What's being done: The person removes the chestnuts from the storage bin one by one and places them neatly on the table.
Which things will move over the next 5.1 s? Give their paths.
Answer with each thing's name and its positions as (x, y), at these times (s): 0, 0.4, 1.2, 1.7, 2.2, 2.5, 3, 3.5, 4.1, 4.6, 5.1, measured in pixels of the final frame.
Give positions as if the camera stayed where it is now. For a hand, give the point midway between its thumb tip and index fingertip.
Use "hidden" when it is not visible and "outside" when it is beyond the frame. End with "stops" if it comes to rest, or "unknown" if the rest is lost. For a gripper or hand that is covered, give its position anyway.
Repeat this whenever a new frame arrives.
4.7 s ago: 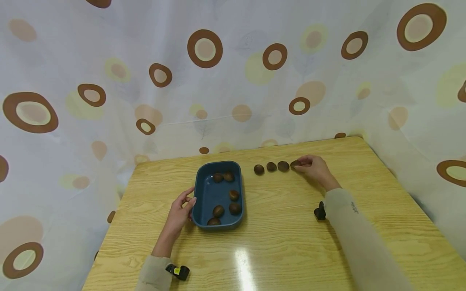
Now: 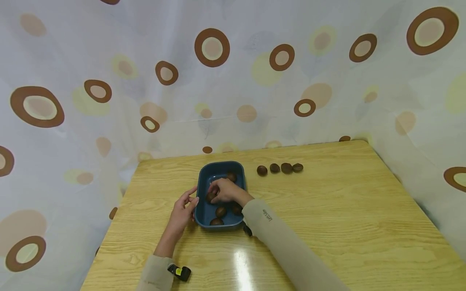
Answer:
brown chestnut: (211, 196) (211, 196) (213, 194) (214, 183) (237, 168) (269, 160) (301, 155) (310, 160) (309, 167) stops
right hand: (217, 196) (217, 196) (217, 192) (219, 184) (242, 168) (272, 160) (302, 155) (311, 159) (310, 166) stops

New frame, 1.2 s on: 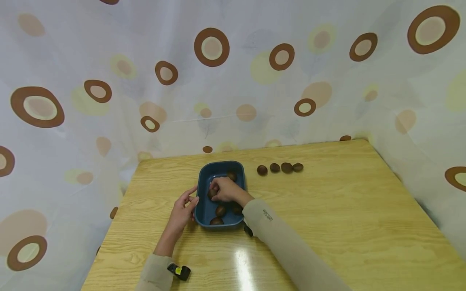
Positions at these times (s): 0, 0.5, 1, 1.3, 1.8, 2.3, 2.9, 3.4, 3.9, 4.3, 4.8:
brown chestnut: (213, 193) (214, 183) (237, 168) (269, 160) (301, 155) (310, 160) (309, 167) stops
right hand: (218, 192) (219, 183) (243, 168) (272, 159) (302, 154) (311, 159) (310, 166) (310, 165) (311, 165) (310, 160) (277, 153)

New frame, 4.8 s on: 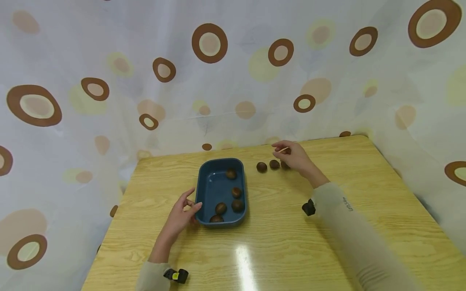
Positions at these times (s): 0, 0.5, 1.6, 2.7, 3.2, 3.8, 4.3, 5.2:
brown chestnut: (221, 209) (221, 209) (210, 202) (205, 197) (204, 187) (217, 175) (235, 167) (261, 170)
left hand: (205, 193) (200, 195) (195, 191) stops
right hand: (276, 150) (237, 171) (211, 195) (209, 195) (210, 186) (222, 175) (241, 167) (265, 169)

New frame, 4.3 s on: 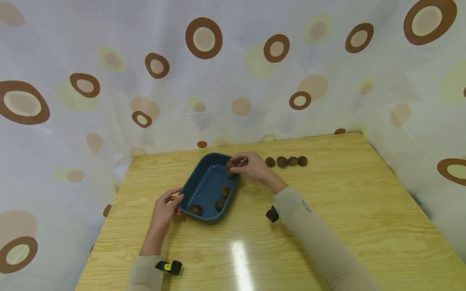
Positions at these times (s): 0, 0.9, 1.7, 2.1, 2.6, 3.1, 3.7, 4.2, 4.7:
brown chestnut: (231, 165) (257, 168) (260, 175) stops
right hand: (236, 165) (260, 167) (264, 173) (263, 173) (263, 173) (263, 171) (227, 173) (201, 191) (198, 201)

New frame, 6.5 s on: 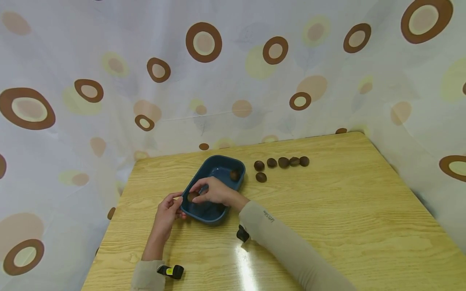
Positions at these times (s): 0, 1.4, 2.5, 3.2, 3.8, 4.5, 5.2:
brown chestnut: (193, 196) (233, 175) (270, 169) (272, 175) stops
right hand: (199, 195) (238, 175) (273, 167) (275, 173) (275, 174) (276, 172) (258, 163)

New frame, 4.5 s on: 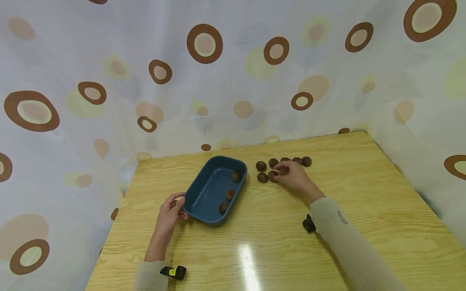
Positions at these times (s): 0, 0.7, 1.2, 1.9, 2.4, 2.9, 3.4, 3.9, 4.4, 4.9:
brown chestnut: (230, 194) (230, 194) (230, 194) (230, 194) (230, 194) (212, 207) (213, 206) (211, 198) (215, 190) (228, 185)
right hand: (278, 172) (260, 164) (241, 170) (231, 186) (217, 197) (220, 202) (218, 204) (217, 195) (220, 187) (232, 179)

